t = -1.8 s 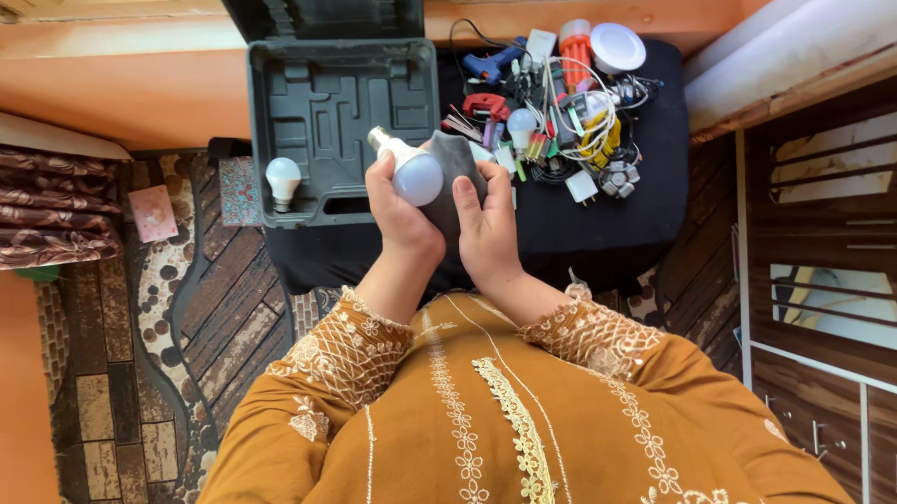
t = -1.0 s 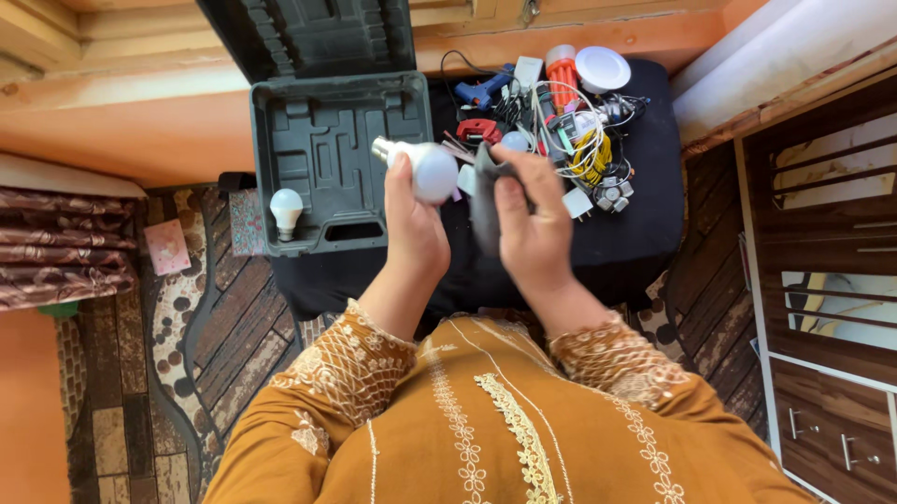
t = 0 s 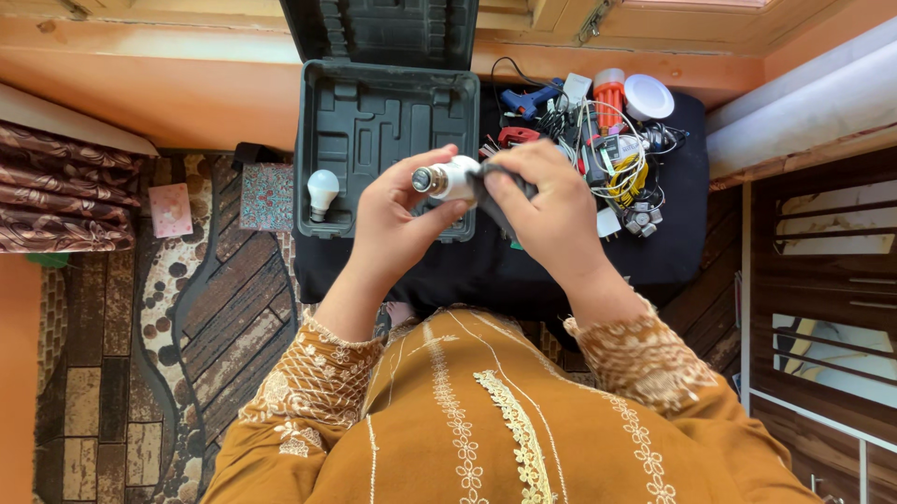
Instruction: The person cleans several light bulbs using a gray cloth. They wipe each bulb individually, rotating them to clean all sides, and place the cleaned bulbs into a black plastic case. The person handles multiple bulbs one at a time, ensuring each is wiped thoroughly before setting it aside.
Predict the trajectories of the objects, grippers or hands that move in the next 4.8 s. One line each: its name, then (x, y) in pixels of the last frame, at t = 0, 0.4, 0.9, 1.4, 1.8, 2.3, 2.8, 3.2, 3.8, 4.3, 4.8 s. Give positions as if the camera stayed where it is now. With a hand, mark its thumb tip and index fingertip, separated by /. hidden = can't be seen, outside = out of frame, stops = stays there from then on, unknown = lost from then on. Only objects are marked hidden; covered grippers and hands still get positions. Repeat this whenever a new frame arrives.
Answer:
white LED light bulb: (451, 179) (440, 174) (457, 180) (449, 183) (440, 187) (491, 185) (514, 220) (482, 186) (432, 150) (425, 150) (431, 161)
gray cloth: (496, 193) (486, 149) (497, 156) (485, 172) (502, 189) (536, 197) (553, 202) (516, 208) (453, 162) (437, 170) (417, 137)
left hand: (464, 205)/(452, 153) (454, 197)/(433, 145) (469, 201)/(450, 154) (449, 186)/(442, 160) (436, 171)/(442, 171) (472, 178)/(499, 160) (493, 186)/(519, 186) (460, 157)/(493, 160) (422, 127)/(440, 113) (406, 106)/(434, 109) (389, 105)/(449, 117)
right hand: (496, 174)/(498, 157) (484, 148)/(484, 135) (499, 162)/(500, 145) (495, 174)/(498, 159) (505, 191)/(506, 174) (537, 199)/(543, 184) (559, 204)/(563, 191) (513, 209)/(515, 193) (459, 166)/(458, 148) (442, 177)/(441, 161) (430, 152)/(428, 134)

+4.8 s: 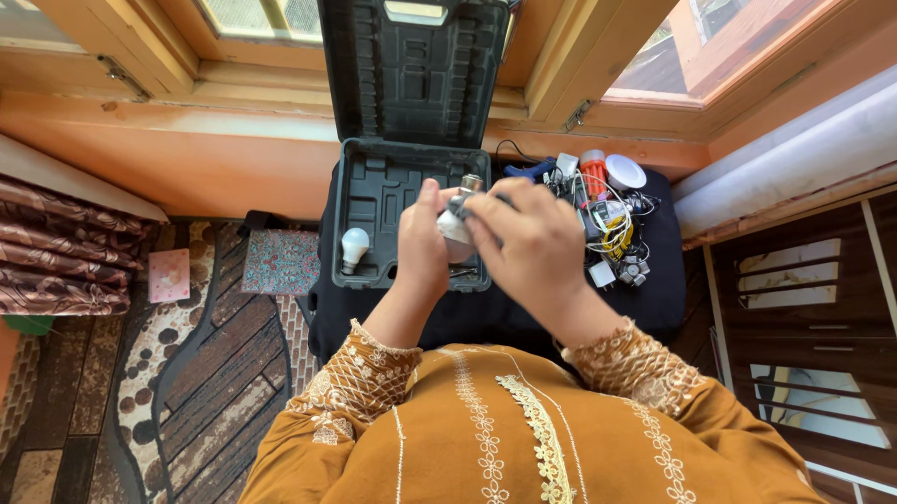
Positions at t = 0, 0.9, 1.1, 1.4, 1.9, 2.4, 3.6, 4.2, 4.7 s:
white LED light bulb: (457, 228) (448, 221) (452, 224) (434, 223) (443, 231) (434, 219) (448, 242) (444, 230) (447, 237)
gray cloth: (462, 207) (449, 244) (473, 196) (452, 227) (457, 173) (458, 247) (459, 203) (459, 259) (452, 217)
left hand: (426, 184)/(472, 195) (400, 186)/(459, 198) (396, 184)/(463, 193) (376, 190)/(443, 194) (417, 188)/(449, 193) (404, 184)/(430, 186) (430, 189)/(454, 197) (411, 189)/(438, 195) (434, 197)/(455, 197)
right hand: (471, 219)/(471, 205) (452, 258)/(452, 243) (476, 209)/(476, 196) (455, 237)/(453, 222) (464, 185)/(465, 171) (467, 254)/(466, 238) (463, 216)/(463, 202) (470, 265)/(468, 251) (455, 232)/(453, 220)

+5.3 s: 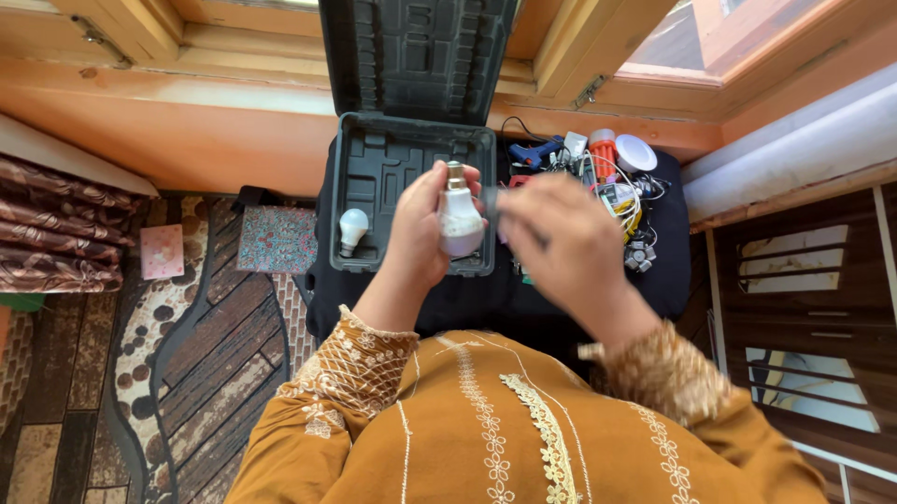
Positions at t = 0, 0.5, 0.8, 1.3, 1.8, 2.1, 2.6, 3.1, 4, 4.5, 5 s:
gray cloth: (492, 204) (472, 231) (491, 187) (502, 226) (470, 203) (479, 242) (471, 207) (486, 221) (487, 191) (480, 227) (475, 189)
left hand: (434, 164)/(468, 174) (419, 166)/(450, 169) (432, 167)/(468, 174) (433, 167)/(467, 177) (449, 171)/(473, 182) (440, 169)/(467, 182) (442, 171)/(470, 169) (442, 170)/(457, 162) (435, 168)/(464, 169) stops
right hand: (497, 224)/(498, 205) (476, 245)/(475, 228) (488, 192)/(487, 174) (499, 232)/(493, 211) (475, 221)/(474, 203) (484, 259)/(477, 239) (471, 219)/(469, 201) (497, 239)/(492, 222) (493, 204)/(486, 182) (485, 248)/(479, 226) (480, 200)/(477, 180)

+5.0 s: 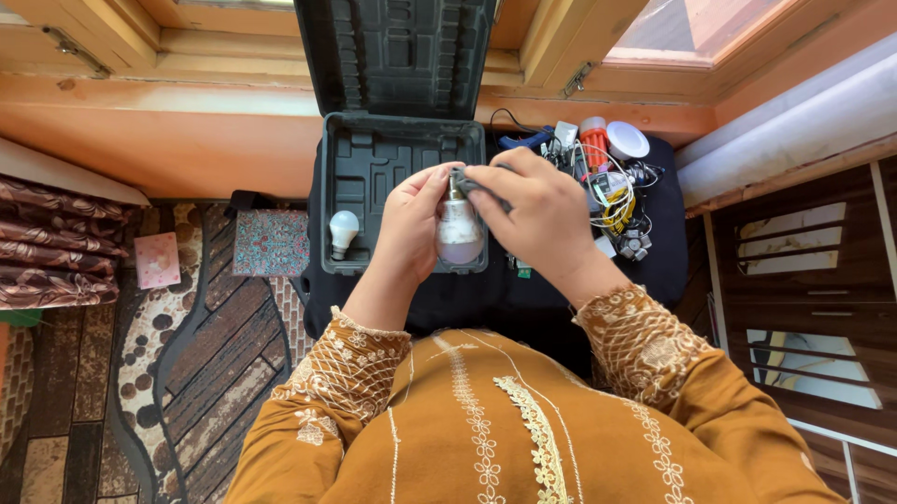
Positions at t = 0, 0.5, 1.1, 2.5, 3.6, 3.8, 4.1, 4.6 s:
white LED light bulb: (458, 227) (451, 224) (465, 238) (455, 226) (477, 228) (480, 229) (471, 223) (477, 215)
gray cloth: (469, 185) (473, 254) (482, 203) (474, 219) (489, 216) (498, 214) (483, 218) (525, 237)
left hand: (441, 168)/(464, 167) (432, 165)/(454, 166) (450, 171)/(457, 179) (443, 164)/(456, 171) (441, 162)/(462, 189) (443, 162)/(465, 194) (423, 168)/(450, 189) (403, 150)/(442, 164)
right hand: (475, 196)/(471, 175) (480, 265)/(473, 244) (477, 212)/(473, 188) (479, 244)/(475, 229) (494, 222)/(494, 209) (495, 219)/(495, 205) (490, 234)/(489, 222) (519, 200)/(505, 195)

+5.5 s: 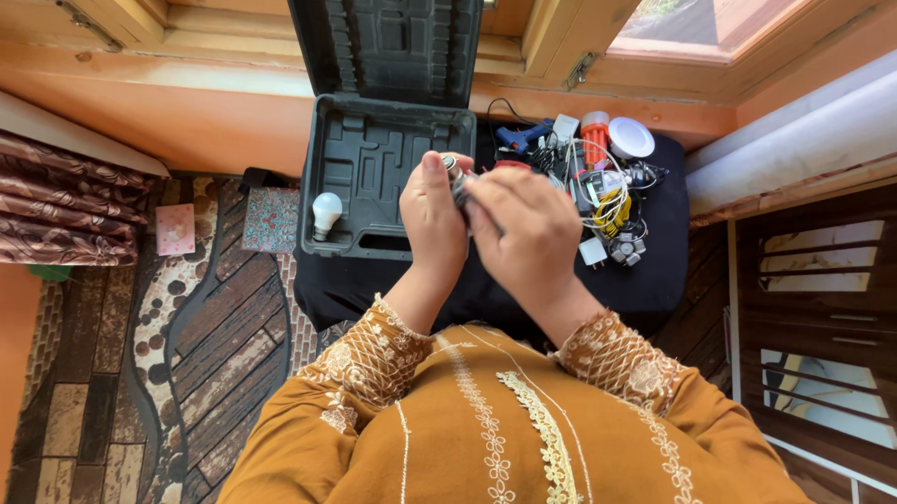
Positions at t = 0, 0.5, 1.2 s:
white LED light bulb: (457, 189) (460, 221) (433, 227)
left hand: (430, 157)/(466, 168) (440, 174)/(454, 182) (394, 179)/(425, 196)

